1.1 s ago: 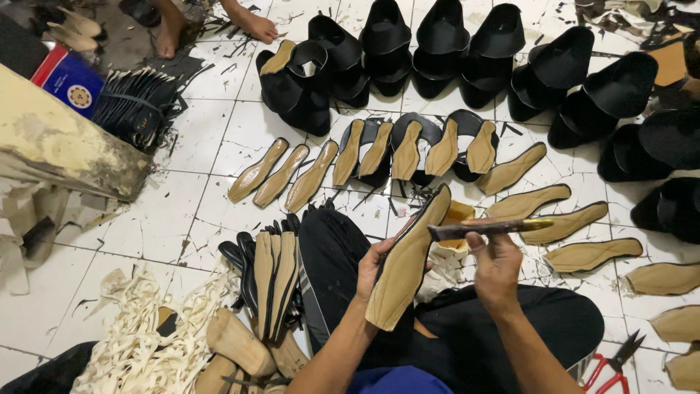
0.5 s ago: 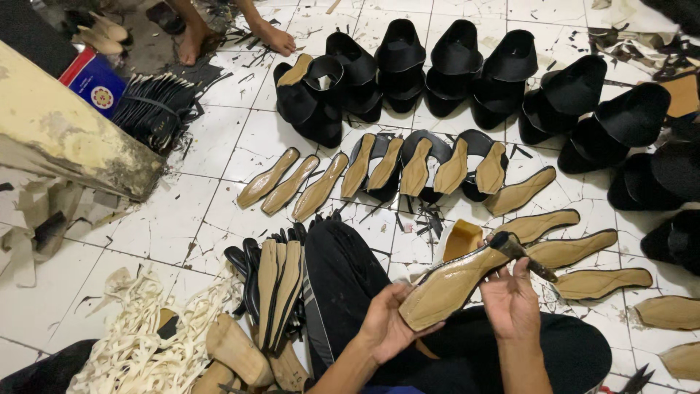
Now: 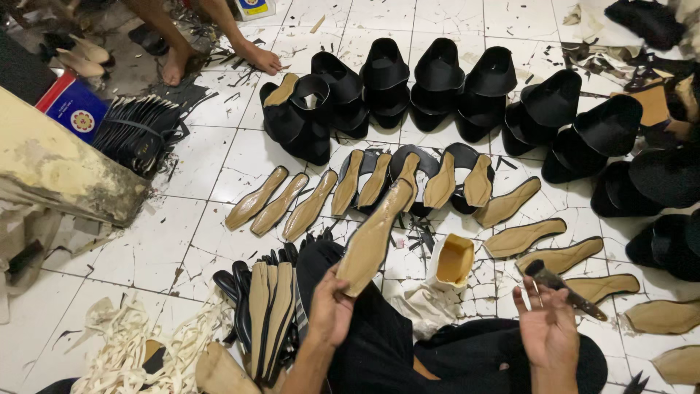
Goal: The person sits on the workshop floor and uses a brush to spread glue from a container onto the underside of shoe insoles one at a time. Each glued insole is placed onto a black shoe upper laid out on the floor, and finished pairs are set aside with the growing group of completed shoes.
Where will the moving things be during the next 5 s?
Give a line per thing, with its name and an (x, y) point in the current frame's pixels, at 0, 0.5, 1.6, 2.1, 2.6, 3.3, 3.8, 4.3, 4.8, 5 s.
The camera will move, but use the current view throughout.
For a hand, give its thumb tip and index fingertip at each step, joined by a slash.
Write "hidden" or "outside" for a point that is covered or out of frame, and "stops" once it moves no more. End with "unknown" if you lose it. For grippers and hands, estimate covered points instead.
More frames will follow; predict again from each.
tan insole with black edge: (373, 238) (292, 152) (306, 99) stops
tan insole with black edge: (259, 310) (259, 310) (259, 310) (259, 310) (268, 325) (385, 324) (392, 333) (402, 333) (408, 324) (433, 328)
glue brush: (565, 290) (550, 317) (544, 312) (543, 313) (542, 317) (512, 269) (502, 261) (465, 264) (480, 277) (509, 266)
left hand: (344, 282)/(347, 261) (276, 193)/(277, 184) (292, 165)/(297, 159) (279, 308)/(261, 297) (262, 315)/(241, 308) (343, 279)/(367, 265) (353, 287)/(381, 275) (352, 290)/(381, 281) (368, 285)/(394, 274) (393, 290)/(410, 266)
right hand: (566, 294)/(554, 288) (548, 299)/(531, 291) (543, 303)/(532, 293) (539, 312)/(532, 305) (538, 317)/(530, 310) (505, 270)/(499, 268) (490, 261)/(486, 259) (455, 266)/(457, 261) (471, 286)/(480, 286) (488, 273)/(485, 267)

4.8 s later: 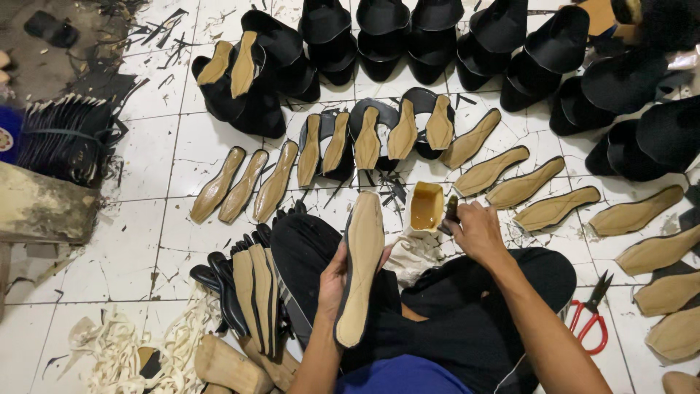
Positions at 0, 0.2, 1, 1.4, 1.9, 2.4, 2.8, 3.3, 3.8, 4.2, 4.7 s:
tan insole with black edge: (360, 268) (381, 265) (387, 238) (370, 230) (374, 216) (362, 208) (340, 271) (376, 257) (396, 245) (383, 236) (375, 230)
glue brush: (451, 213) (473, 195) (419, 244) (408, 297) (418, 273) (460, 226) (430, 204) (479, 189) (433, 225) (402, 304) (414, 297)
left hand: (340, 243)/(364, 227) (364, 242)/(379, 216) (366, 221)/(384, 197) (358, 215)/(358, 188) (357, 204)/(374, 187) (341, 197)/(369, 181) (285, 262)/(327, 226) (353, 251)/(376, 217) (360, 225)/(400, 207) (362, 223)/(379, 192) (353, 216)/(379, 198)
right hand: (443, 223)/(452, 222) (453, 207)/(450, 202) (405, 257)/(401, 248) (399, 295)/(391, 287) (406, 275)/(400, 267) (435, 236)/(433, 228) (424, 217)/(431, 214) (459, 198)/(455, 191) (416, 238)/(412, 228) (396, 306)/(391, 298) (403, 287)/(399, 278)

